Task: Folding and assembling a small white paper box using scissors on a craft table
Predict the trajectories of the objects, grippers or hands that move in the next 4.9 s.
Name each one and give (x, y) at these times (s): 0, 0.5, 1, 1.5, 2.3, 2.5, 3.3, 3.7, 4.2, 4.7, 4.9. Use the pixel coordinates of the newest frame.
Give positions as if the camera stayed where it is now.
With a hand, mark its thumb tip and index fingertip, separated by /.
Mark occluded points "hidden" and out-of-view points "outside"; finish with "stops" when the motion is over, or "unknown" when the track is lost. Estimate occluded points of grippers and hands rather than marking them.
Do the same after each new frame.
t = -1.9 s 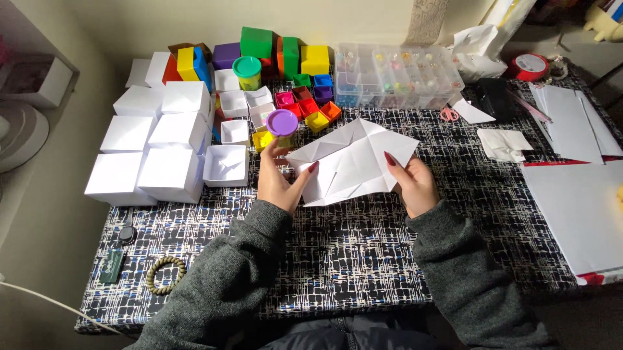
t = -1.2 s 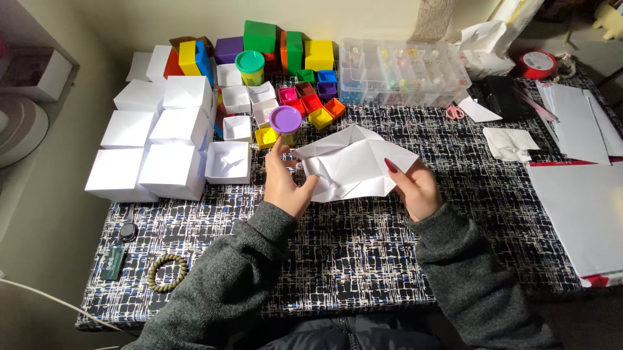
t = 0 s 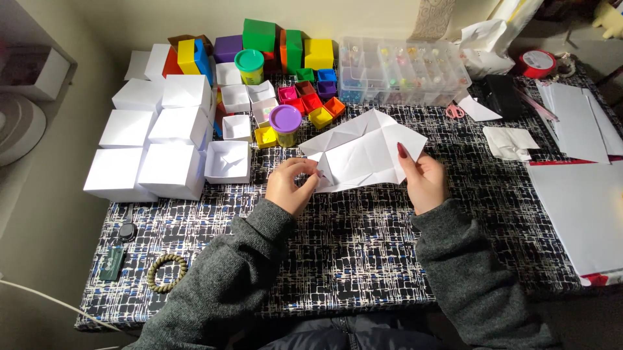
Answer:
white origami paper box in progress: (360, 155) (367, 155) (379, 147) (362, 184) (356, 177) (354, 181) (352, 183) (351, 183) (354, 192) (353, 209) (355, 208)
left hand: (314, 175)/(316, 176) (314, 174)/(313, 176) (305, 168)/(305, 170) (316, 173)/(310, 146) (329, 201)/(328, 161) (329, 199)/(322, 156) (318, 185)/(317, 147) (320, 184)/(314, 149) (324, 186)/(313, 158) (326, 191)/(326, 168) (325, 189)/(324, 169)
right hand: (399, 147)/(393, 160) (398, 153)/(397, 160) (419, 135)/(425, 139) (393, 157)/(398, 157) (380, 176)/(386, 145) (377, 178)/(379, 145) (384, 176)/(387, 139) (382, 173)/(383, 148) (385, 171)/(392, 149) (386, 169)/(389, 159) (390, 170)/(388, 157)

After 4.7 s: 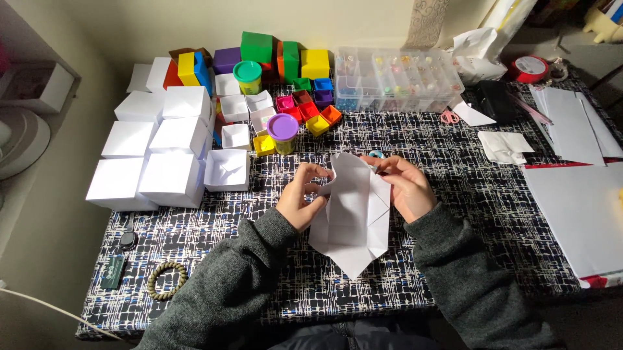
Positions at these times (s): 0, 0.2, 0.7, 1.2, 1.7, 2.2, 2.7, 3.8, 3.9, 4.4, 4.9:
white origami paper box in progress: (349, 214) (351, 213) (346, 187) (350, 193) (356, 199) (350, 194) (352, 206) (351, 242) (349, 243) (356, 246) (357, 236)
left hand: (323, 197)/(322, 175) (322, 195)/(320, 176) (313, 181)/(305, 166) (319, 189)/(314, 173) (323, 193)/(319, 176) (316, 185)/(314, 174) (323, 191)/(323, 178) (333, 205)/(331, 196) (334, 205)/(332, 198) (338, 201)/(336, 203) (332, 215)/(340, 195)
right hand: (380, 175)/(383, 165) (385, 176)/(383, 163) (382, 177)/(386, 159) (380, 178)/(386, 157) (363, 188)/(378, 164) (379, 175)/(388, 158) (370, 186)/(370, 174) (353, 211)/(355, 204) (352, 213)/(351, 204) (346, 211)/(343, 205) (354, 201)/(356, 192)

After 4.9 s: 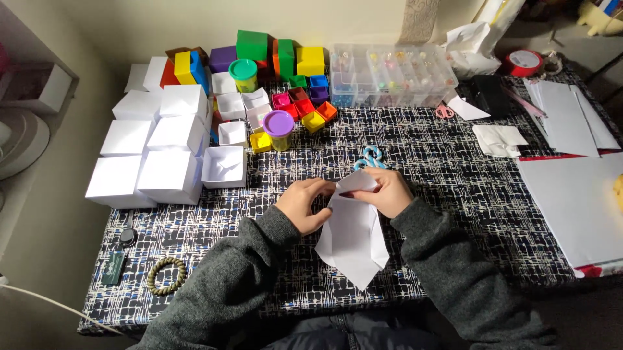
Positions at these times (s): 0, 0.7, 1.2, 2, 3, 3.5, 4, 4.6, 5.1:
left hand: (328, 209)/(335, 189) (329, 219)/(338, 183) (329, 220)/(339, 180) (333, 222)/(334, 180) (356, 253)/(374, 209) (375, 255)/(366, 225) (369, 245)/(357, 212) (328, 203)/(331, 192) (324, 194)/(325, 185)

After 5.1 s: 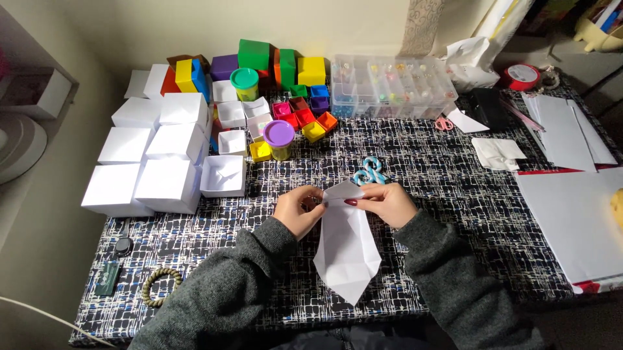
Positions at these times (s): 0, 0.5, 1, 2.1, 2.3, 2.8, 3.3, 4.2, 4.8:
white origami paper box in progress: (347, 241) (347, 243) (348, 245) (366, 245) (362, 217) (355, 210) (339, 191) (337, 187) (337, 186)
left hand: (323, 206)/(324, 196) (324, 205)/(327, 200) (324, 207)/(323, 197) (328, 228)/(332, 222) (327, 238)/(332, 228) (330, 224)/(319, 218) (332, 221)/(323, 217) (339, 215)/(324, 219) (337, 217)/(324, 216)
right hand: (351, 206)/(350, 197) (352, 207)/(352, 196) (354, 205)/(361, 191) (338, 248)/(342, 217) (336, 251)/(341, 223) (347, 244)/(349, 243) (348, 227)/(350, 223) (348, 223)/(352, 226) (344, 225)/(343, 221)

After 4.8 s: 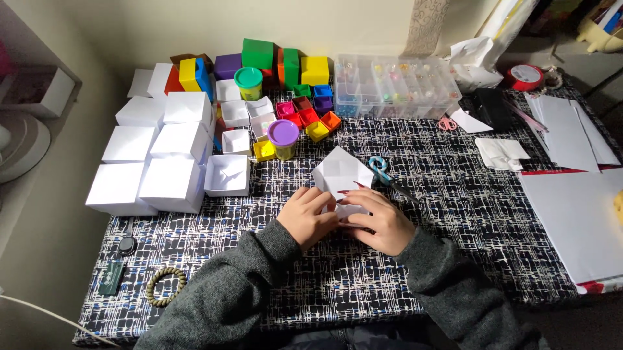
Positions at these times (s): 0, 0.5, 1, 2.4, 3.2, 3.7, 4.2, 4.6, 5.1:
left hand: (343, 217)/(330, 217) (344, 224)/(327, 217) (337, 219)/(327, 218) (333, 221)/(321, 220) (329, 221)/(322, 219) (331, 215)/(324, 213) (336, 214)/(321, 218) (332, 216)/(327, 216) (339, 221)/(331, 216)

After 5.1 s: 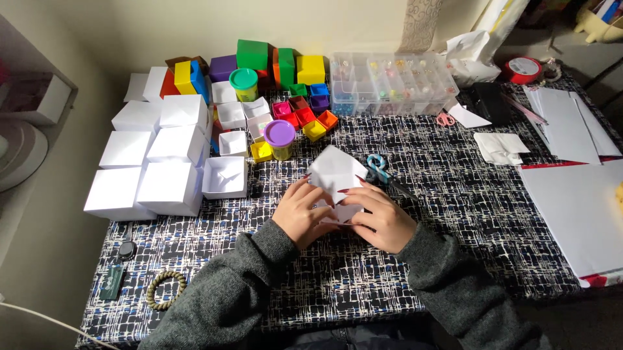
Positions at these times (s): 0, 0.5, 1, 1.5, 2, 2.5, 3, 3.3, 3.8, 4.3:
white origami paper box in progress: (337, 186) (337, 186) (338, 181) (341, 183) (341, 182) (338, 185) (340, 183) (341, 184) (341, 194) (343, 196)
left hand: (337, 220)/(329, 215) (341, 220)/(335, 218) (335, 213)/(326, 216) (333, 215)/(324, 215) (342, 213)/(331, 216) (346, 218)/(333, 217) (339, 211)/(330, 214) (335, 212)/(330, 216) (318, 197)/(297, 176) (315, 206)/(310, 186)
right hand: (352, 222)/(355, 221) (353, 220)/(360, 221) (354, 218)/(360, 219) (352, 218)/(357, 215) (350, 221)/(353, 223) (351, 221)/(356, 224) (356, 216)/(363, 220) (355, 219)/(362, 219) (366, 195)/(380, 174) (369, 206)/(370, 181)

